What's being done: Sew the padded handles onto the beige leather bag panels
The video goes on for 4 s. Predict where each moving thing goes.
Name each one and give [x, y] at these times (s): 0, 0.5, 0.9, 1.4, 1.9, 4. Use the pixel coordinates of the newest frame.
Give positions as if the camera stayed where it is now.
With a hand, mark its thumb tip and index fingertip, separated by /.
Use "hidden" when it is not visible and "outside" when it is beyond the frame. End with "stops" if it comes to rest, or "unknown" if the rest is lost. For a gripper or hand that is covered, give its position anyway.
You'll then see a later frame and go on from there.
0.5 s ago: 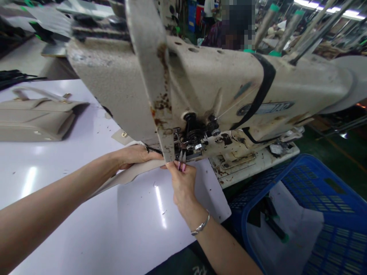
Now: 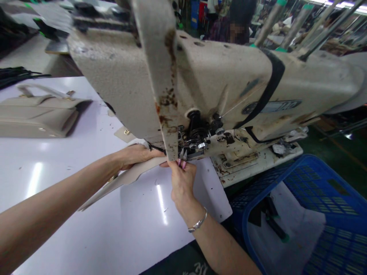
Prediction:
beige leather bag panel with padded handle: [132, 175] [147, 193] [176, 197] [181, 189] [174, 193] [177, 187]
pink thread snips: [182, 160] [185, 164] [192, 161] [193, 160] [195, 167] [193, 165]
right hand: [168, 156]/[164, 164] [170, 160]/[174, 169] [174, 160]/[176, 167] [173, 162]/[176, 165] [177, 171]/[180, 176] [179, 166]/[187, 177]

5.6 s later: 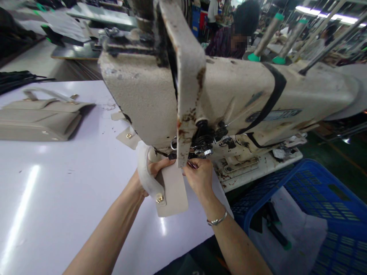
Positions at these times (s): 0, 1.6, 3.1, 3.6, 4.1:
beige leather bag panel with padded handle: [169, 183] [155, 177] [166, 179] stops
left hand: [177, 159]/[177, 157] [164, 154]/[162, 148] unknown
right hand: [181, 162]/[185, 174] [180, 160]/[179, 173] [174, 163]/[175, 173] [174, 162]/[174, 167] [174, 162]/[175, 168]

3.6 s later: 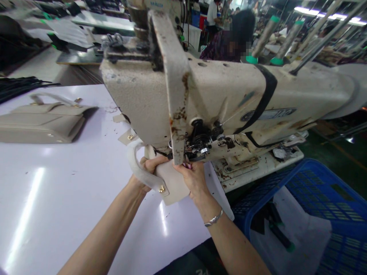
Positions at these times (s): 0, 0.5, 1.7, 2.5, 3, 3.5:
beige leather bag panel with padded handle: [167, 178] [167, 178] [167, 170] [167, 172] [163, 167] [159, 163]
pink thread snips: [188, 165] [188, 165] [200, 160] [195, 167] [193, 174] [191, 172]
right hand: [174, 162]/[174, 167] [174, 163]/[175, 168] [188, 164]/[182, 161] [184, 166]/[178, 161] [182, 173]/[183, 178] [178, 168]/[188, 180]

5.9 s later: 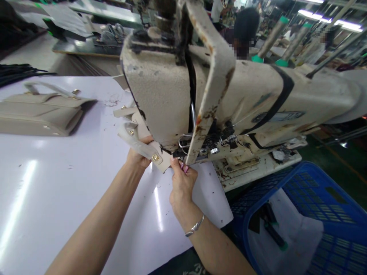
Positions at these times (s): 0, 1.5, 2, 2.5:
beige leather bag panel with padded handle: [150, 147] [151, 146] [149, 147] [136, 205]

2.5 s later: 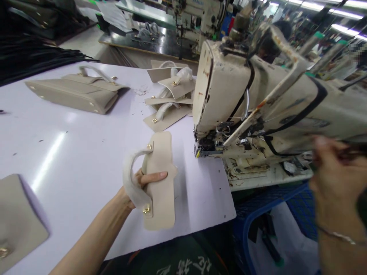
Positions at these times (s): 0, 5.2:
beige leather bag panel with padded handle: [158, 180] [166, 216]
left hand: [167, 174]/[169, 170] [171, 200]/[174, 204]

